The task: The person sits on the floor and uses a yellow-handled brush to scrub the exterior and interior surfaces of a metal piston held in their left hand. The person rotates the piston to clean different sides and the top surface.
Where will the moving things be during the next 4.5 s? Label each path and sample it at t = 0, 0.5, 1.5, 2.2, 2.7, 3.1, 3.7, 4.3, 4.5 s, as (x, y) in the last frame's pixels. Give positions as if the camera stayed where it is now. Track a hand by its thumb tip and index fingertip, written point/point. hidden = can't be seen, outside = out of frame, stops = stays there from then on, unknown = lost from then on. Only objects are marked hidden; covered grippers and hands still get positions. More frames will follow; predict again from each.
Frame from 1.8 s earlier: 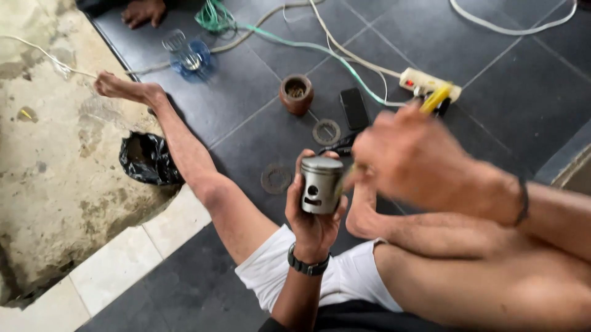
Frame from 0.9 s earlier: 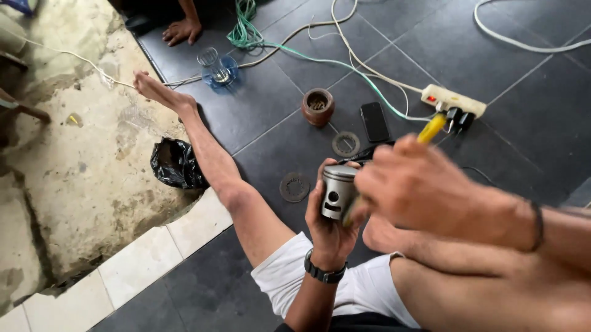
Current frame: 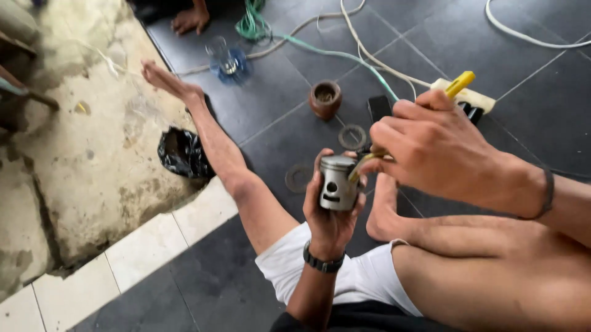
yellow-handled brush: (452, 90) (438, 91) (421, 114) (429, 109) (416, 118) (444, 90) (423, 112) (449, 90) (448, 90)
right hand: (355, 167)/(395, 150) (363, 155)/(385, 153) (359, 186)/(373, 179) (361, 176)/(380, 167) (347, 194)/(371, 186) (356, 158)/(391, 155) (348, 193)/(375, 177) (356, 163)/(395, 154) (360, 167)/(392, 156)

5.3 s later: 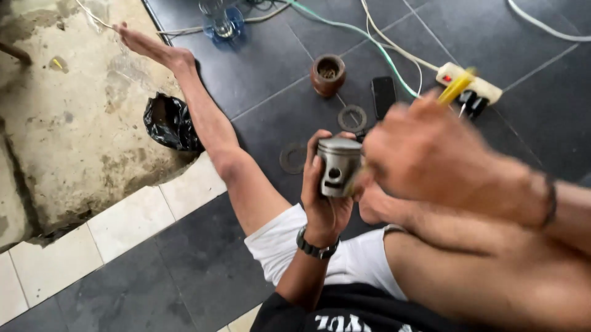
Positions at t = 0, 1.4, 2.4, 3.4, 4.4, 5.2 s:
metal piston: (339, 168) (343, 161) (341, 151) (337, 173) (264, 159) (248, 220)
yellow-handled brush: (450, 94) (459, 88) (449, 87) (371, 152) (306, 125) (298, 185)
left hand: (319, 157)/(329, 137) (324, 157)/(330, 139) (355, 151)/(334, 116) (346, 183)/(335, 155) (279, 165)/(266, 136) (264, 207)/(241, 199)
right hand: (352, 167)/(388, 161) (365, 142)/(386, 149) (420, 88)/(446, 89) (347, 163)/(362, 156) (279, 114)/(308, 135) (263, 201)/(293, 204)

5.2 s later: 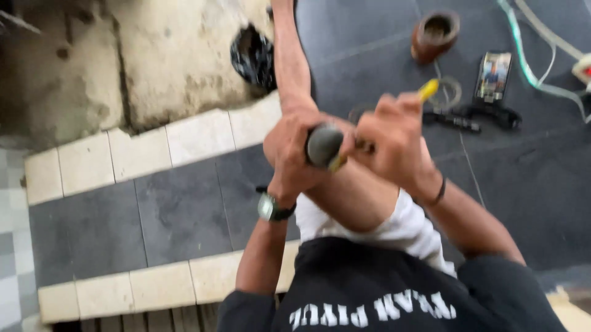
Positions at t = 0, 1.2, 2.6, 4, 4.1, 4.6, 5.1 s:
metal piston: (324, 146) (322, 233) (352, 152) (335, 166) (332, 164) (344, 168) (347, 158)
yellow-handled brush: (383, 127) (428, 139) (432, 86) (446, 74) (449, 85) (462, 83) (469, 77)
left hand: (343, 138)/(325, 123) (337, 223)/(326, 201) (377, 148)/(353, 127) (368, 168)/(341, 138) (361, 163)/(343, 136) (384, 171)/(354, 139) (376, 164)/(355, 133)
right hand: (342, 133)/(370, 146) (344, 202)/(388, 216) (383, 87)/(414, 117) (338, 139)/(363, 143) (358, 127)/(376, 149) (348, 149)/(379, 152) (360, 133)/(378, 154)

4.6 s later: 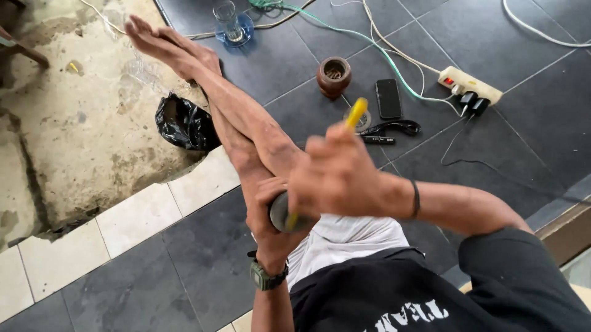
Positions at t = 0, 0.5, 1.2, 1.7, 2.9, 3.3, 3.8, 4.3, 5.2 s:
metal piston: (286, 212) (285, 202) (280, 204) (285, 204) (344, 173) (349, 182) (340, 184) (330, 179) (320, 177)
yellow-handled brush: (353, 119) (356, 114) (351, 116) (348, 126) (428, 113) (442, 91) (430, 89) (410, 97) (411, 82)
left hand: (322, 204)/(287, 184) (312, 201)/(285, 179) (307, 198)/(276, 183) (308, 196)/(288, 179) (373, 177)/(356, 151) (375, 180)/(354, 154) (364, 186)/(341, 162) (359, 183)/(336, 170) (346, 179)/(323, 156)
right hand: (281, 196)/(309, 190) (289, 177)/(310, 192) (285, 186)/(323, 190) (289, 190)/(312, 202) (346, 169)/(372, 175) (353, 139)/(373, 145) (359, 128)/(368, 142) (347, 140)/(359, 158) (338, 132)/(365, 149)

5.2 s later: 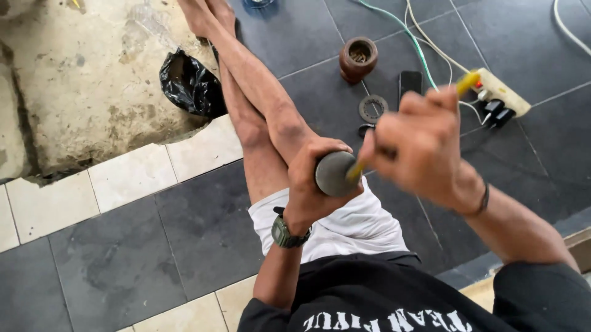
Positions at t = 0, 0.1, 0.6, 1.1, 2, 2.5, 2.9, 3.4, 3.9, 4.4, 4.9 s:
metal piston: (336, 173) (335, 179) (322, 186) (310, 192) (325, 195) (331, 193) (327, 199) (323, 200) (328, 201) (323, 198) (316, 197)
yellow-handled brush: (462, 87) (445, 113) (418, 120) (405, 100) (414, 123) (424, 109) (426, 121) (419, 120) (426, 102) (430, 98) (418, 112)
left hand: (363, 179)/(344, 151) (357, 169)/(345, 156) (341, 182)/(328, 165) (337, 195)/(315, 168) (354, 197)/(338, 170) (362, 199)/(337, 177) (362, 201)/(346, 177) (350, 205)/(331, 177) (348, 200)/(329, 181) (347, 198)/(330, 171) (346, 202)/(319, 170)
right hand: (366, 128)/(392, 151) (351, 162)/(380, 182) (344, 176)/(369, 192) (322, 153)/(331, 176) (327, 190)/(354, 196) (350, 157)/(332, 158) (348, 170)/(364, 187) (347, 171)/(353, 180) (325, 166)/(358, 162) (346, 146)/(367, 159) (343, 163)/(358, 177)

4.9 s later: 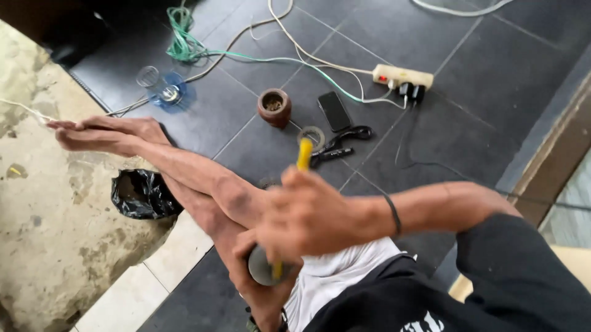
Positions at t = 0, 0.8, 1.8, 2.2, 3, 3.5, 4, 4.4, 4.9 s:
metal piston: (268, 265) (276, 251) (266, 254) (256, 252) (232, 233) (248, 204) (268, 205) (266, 207) (255, 221)
yellow-handled brush: (303, 160) (302, 154) (300, 141) (290, 138) (292, 183) (287, 209) (280, 212) (282, 221) (263, 213)
left hand: (298, 254)/(260, 238) (304, 246)/(271, 229) (292, 244)/(260, 231) (282, 243)/(247, 231) (250, 227)/(224, 209) (217, 208)/(238, 185) (245, 199)/(257, 191) (244, 203)/(255, 191) (227, 218)/(236, 200)
right hand: (259, 235)/(283, 238) (264, 222)/(289, 223) (257, 205)/(291, 216) (250, 202)/(289, 207) (295, 187)/(284, 185) (299, 212)/(286, 196) (293, 218)/(276, 209) (295, 226)/(278, 220) (283, 219)/(262, 214)

